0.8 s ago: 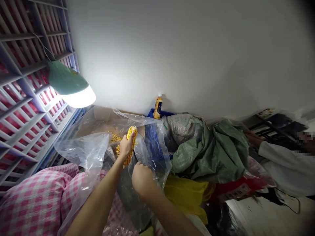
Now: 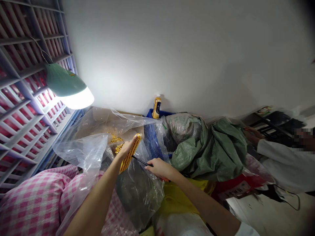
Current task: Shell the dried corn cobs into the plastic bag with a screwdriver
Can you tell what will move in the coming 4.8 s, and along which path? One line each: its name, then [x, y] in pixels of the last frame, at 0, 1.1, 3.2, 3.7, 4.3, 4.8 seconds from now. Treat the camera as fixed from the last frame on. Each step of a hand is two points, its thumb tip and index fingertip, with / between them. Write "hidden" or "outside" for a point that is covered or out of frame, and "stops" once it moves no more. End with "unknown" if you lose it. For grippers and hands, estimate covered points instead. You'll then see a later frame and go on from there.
dried yellow corn cob: [130, 153] [128, 142] hidden [120, 135] [123, 136] [118, 133]
orange-handled screwdriver: [152, 167] [158, 171] [138, 160] [153, 160] [144, 155] [159, 156]
left hand: [136, 137]/[136, 146] [120, 128]/[130, 134] unknown
right hand: [147, 168]/[146, 170] [154, 168]/[153, 165] [139, 166]/[139, 166] [150, 160]/[148, 157] [143, 157]/[144, 157] [156, 156]/[153, 151]

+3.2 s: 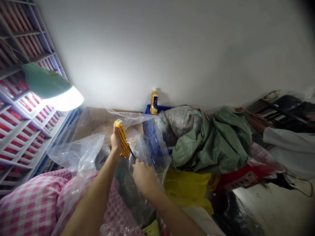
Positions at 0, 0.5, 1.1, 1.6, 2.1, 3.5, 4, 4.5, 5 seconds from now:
dried yellow corn cob: hidden [114, 134] [117, 135] [111, 132] [110, 133] [107, 132] [110, 136] [109, 134] [112, 136]
orange-handled screwdriver: [135, 159] [149, 158] [140, 153] [154, 153] [150, 153] [151, 154] [139, 149] [141, 147] [136, 143]
right hand: [136, 165]/[137, 164] [146, 158]/[144, 155] [139, 155]/[141, 155] [151, 153]/[149, 148] [148, 155]/[148, 153] [150, 156]/[150, 152] [142, 151]/[142, 146] [135, 147]/[137, 148] [129, 144]/[130, 147]

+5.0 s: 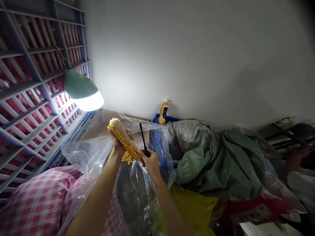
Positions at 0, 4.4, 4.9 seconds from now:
dried yellow corn cob: [125, 140] hidden [134, 147]

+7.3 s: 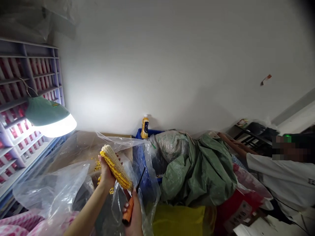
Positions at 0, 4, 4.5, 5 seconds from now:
dried yellow corn cob: [116, 168] [115, 178] hidden hidden
orange-handled screwdriver: [134, 195] [122, 234] [121, 227] [121, 217]
left hand: [101, 158]/[116, 155] [114, 176]/[119, 177] unknown
right hand: [135, 189]/[131, 190] [118, 234]/[119, 231] [119, 225]/[120, 219] [121, 224]/[121, 208]

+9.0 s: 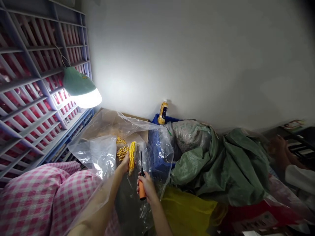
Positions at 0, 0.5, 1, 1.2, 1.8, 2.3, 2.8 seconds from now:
dried yellow corn cob: hidden hidden [131, 153] [135, 144] [144, 138] stops
orange-handled screwdriver: [142, 175] [138, 182] [138, 180] [139, 181] [138, 189] [136, 190] [135, 191]
right hand: [139, 175]/[139, 173] [136, 182]/[135, 180] [136, 180]/[137, 180] [137, 180]/[138, 180] [136, 185]/[137, 185] [134, 186]/[135, 187] [134, 187]/[134, 188]

